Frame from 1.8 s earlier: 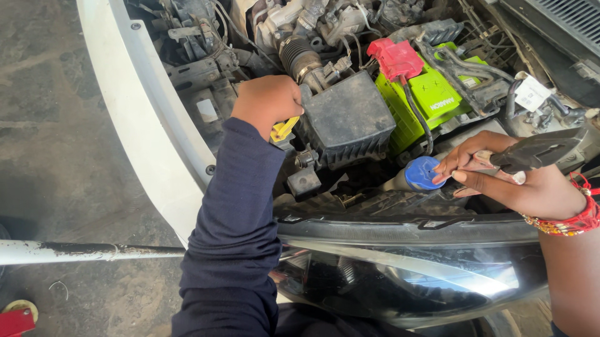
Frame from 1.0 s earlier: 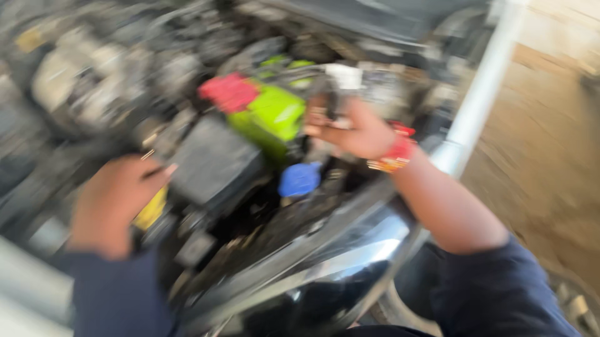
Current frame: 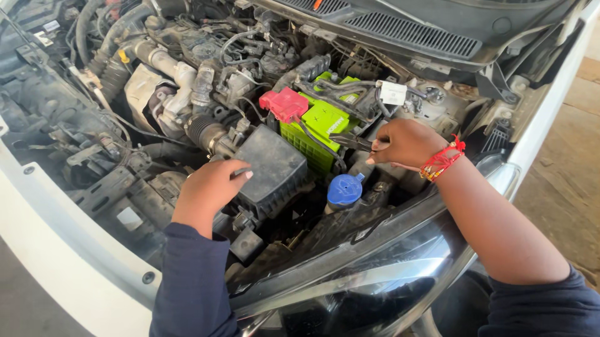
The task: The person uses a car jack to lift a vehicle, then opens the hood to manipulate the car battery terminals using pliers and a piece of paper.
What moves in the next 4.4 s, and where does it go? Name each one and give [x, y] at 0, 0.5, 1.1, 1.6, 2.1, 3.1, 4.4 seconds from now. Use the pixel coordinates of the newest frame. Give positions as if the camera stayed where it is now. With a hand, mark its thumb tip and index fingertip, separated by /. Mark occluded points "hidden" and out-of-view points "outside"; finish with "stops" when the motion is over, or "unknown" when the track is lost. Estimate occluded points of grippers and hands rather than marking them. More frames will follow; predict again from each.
pliers with pink handles: [373, 147] [372, 161] [380, 160] [375, 156] [365, 152] [369, 164] [383, 139]
left hand: [249, 176]/[245, 167] [248, 176]/[246, 151] [247, 177]/[247, 152] [245, 176]/[246, 154] [245, 179]/[247, 157] [247, 178]/[247, 161] [245, 176]/[243, 155]
right hand: [369, 163]/[379, 153] [369, 174]/[385, 167] [383, 175]/[386, 165] [383, 158]/[382, 157] [376, 155]/[371, 154] [372, 173]/[377, 162] [388, 150]/[384, 132]

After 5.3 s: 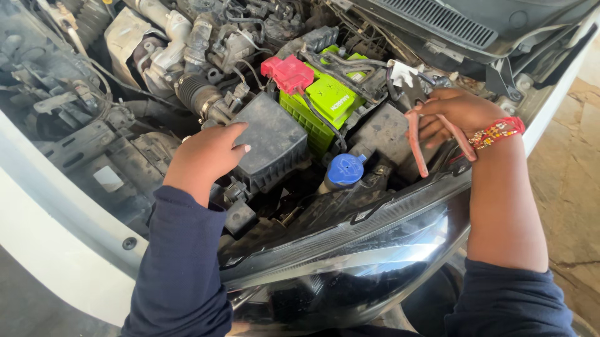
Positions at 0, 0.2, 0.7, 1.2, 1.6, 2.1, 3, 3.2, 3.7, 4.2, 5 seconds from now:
pliers with pink handles: [424, 117] [427, 114] [419, 107] [416, 102] [414, 99] [425, 107] [393, 154] [391, 148] [384, 145] [374, 150] [376, 132]
white paper tag: [402, 73] [402, 73] [402, 73] [398, 57] [394, 57] [371, 47] [323, 141] [327, 127] [320, 131] [313, 141] [309, 120]
left hand: [245, 149]/[243, 125] [245, 149]/[242, 125] [246, 147]/[243, 123] [247, 148]/[244, 125] [247, 148]/[244, 126] [274, 140]/[266, 114] [288, 109]/[285, 112] [280, 110]/[279, 112] [289, 125]/[290, 111] [299, 127]/[300, 122] [314, 137]/[321, 107]
right hand: [419, 106]/[418, 111] [425, 109]/[423, 113] [416, 103]/[415, 104] [415, 98]/[409, 95] [416, 90]/[408, 94] [430, 129]/[411, 84] [398, 170]/[369, 135] [396, 164]/[372, 128] [389, 161]/[364, 125] [382, 167]/[350, 131] [383, 147]/[360, 112]

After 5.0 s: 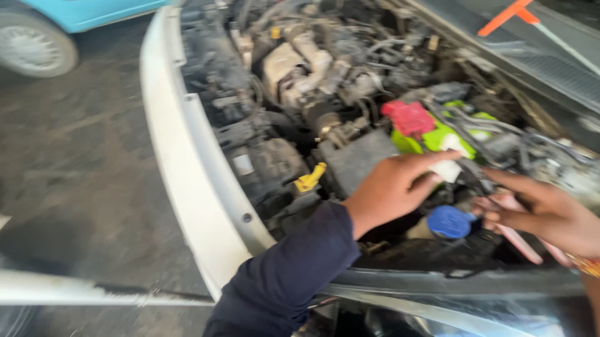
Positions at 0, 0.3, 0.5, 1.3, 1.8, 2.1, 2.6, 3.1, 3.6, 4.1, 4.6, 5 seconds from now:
pliers with pink handles: [492, 198] [491, 196] [488, 205] [478, 195] [467, 199] [462, 201] [472, 207] [464, 208] [467, 207] stops
white paper tag: [448, 161] [442, 147] [434, 131] [434, 124] [408, 138] [414, 145] [427, 148] [422, 155] [419, 156] [417, 157] [408, 146] [415, 144]
left hand: [435, 179]/[455, 154] [437, 171]/[446, 161] [428, 163]/[434, 148] [429, 177]/[437, 135] [402, 166]/[420, 148] [405, 168]/[417, 157] [422, 178]/[436, 171] [404, 168]/[426, 155] [406, 167]/[421, 160] [406, 168]/[420, 162] [409, 171]/[423, 164] [412, 172]/[425, 164]
right hand: [496, 217]/[480, 173] [496, 213]/[482, 170] [491, 218]/[474, 178] [482, 212]/[459, 166] [466, 213]/[448, 171] [458, 220]/[440, 178] [470, 222]/[455, 198] [474, 225]/[459, 194] [475, 224]/[460, 191] [474, 222]/[461, 189] [476, 222]/[458, 191] [475, 219]/[456, 191]

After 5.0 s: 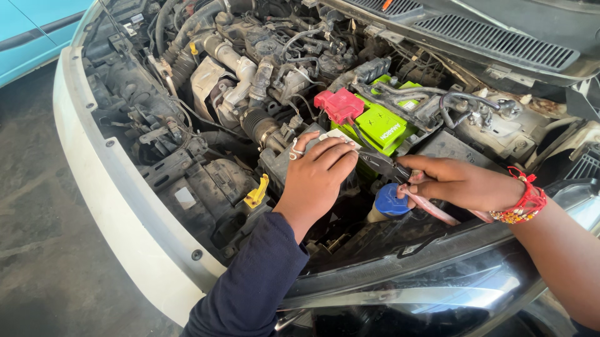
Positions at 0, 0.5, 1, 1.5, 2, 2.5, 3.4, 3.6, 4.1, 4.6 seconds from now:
pliers with pink handles: [411, 179] [413, 177] [411, 176] [412, 175] [416, 174] [420, 173] [420, 163] [421, 166] [420, 168] [422, 157]
white paper tag: [339, 138] [343, 136] [355, 148] [359, 166] [352, 159] [353, 146] [357, 132] [357, 133] [357, 139] [361, 140]
left hand: [345, 164]/[353, 154] [347, 164]/[355, 157] [349, 163]/[355, 152] [354, 156]/[351, 152] [348, 149]/[346, 143] [339, 138]/[335, 133] [338, 145]/[339, 124] [330, 146]/[341, 139] [355, 153]/[358, 153] [358, 153]/[354, 153]
right hand: [416, 190]/[396, 167] [417, 189]/[395, 162] [399, 193]/[409, 192] [396, 190]/[415, 185] [404, 187]/[423, 182] [408, 186]/[417, 175] [410, 176]/[406, 147] [410, 178]/[404, 148] [407, 182]/[396, 150] [412, 170]/[414, 141]

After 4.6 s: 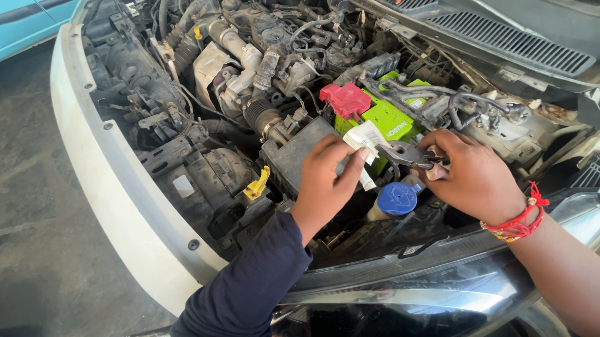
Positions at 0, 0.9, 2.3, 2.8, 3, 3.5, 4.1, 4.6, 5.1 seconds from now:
pliers with pink handles: [427, 161] [414, 183] [411, 175] [407, 176] [408, 178] [418, 173] [428, 170] stops
white paper tag: [367, 140] [351, 136] [371, 150] [369, 148] [373, 147] [375, 148] [373, 160] [371, 167] [372, 171]
left hand: [364, 154]/[359, 154] [354, 155]/[348, 155] [363, 166]/[356, 166] [362, 164]/[354, 168] [362, 166]/[353, 171] [364, 168]/[357, 167] [362, 173]/[357, 170] [361, 174]/[360, 167] [361, 178]/[356, 175]
right hand: [416, 173]/[419, 144] [401, 192]/[395, 166] [424, 183]/[406, 147] [429, 189]/[405, 146] [430, 189]/[403, 147] [432, 189]/[409, 146] [437, 183]/[415, 151] [440, 182]/[417, 152] [442, 185]/[418, 155]

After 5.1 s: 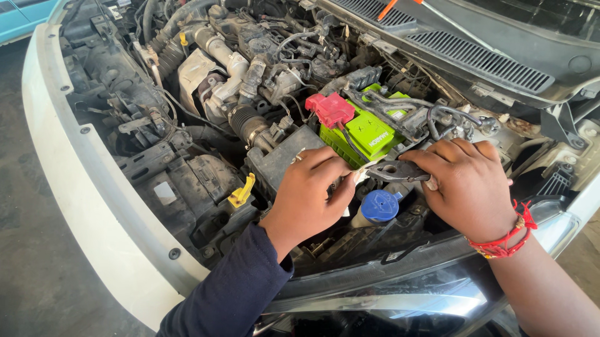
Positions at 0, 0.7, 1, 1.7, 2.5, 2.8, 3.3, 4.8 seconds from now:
pliers with pink handles: [417, 172] [416, 171] [406, 175] [413, 176] [414, 178] [460, 150] [414, 184] [403, 181]
white paper tag: [364, 171] [361, 150] [356, 154] [361, 172] [363, 176] [340, 163] [342, 156] [355, 166]
left hand: [352, 178]/[348, 175] [367, 181]/[350, 171] [370, 183]/[347, 168] [352, 179]/[348, 176] [348, 186]/[341, 186] [330, 180]/[323, 177] [338, 172]/[327, 174] [356, 189]/[345, 185]
right hand: [429, 184]/[406, 156] [424, 185]/[406, 159] [419, 190]/[400, 162] [424, 184]/[401, 161] [428, 184]/[402, 165] [467, 159]/[452, 139] [413, 194]/[403, 172] [408, 191]/[400, 169]

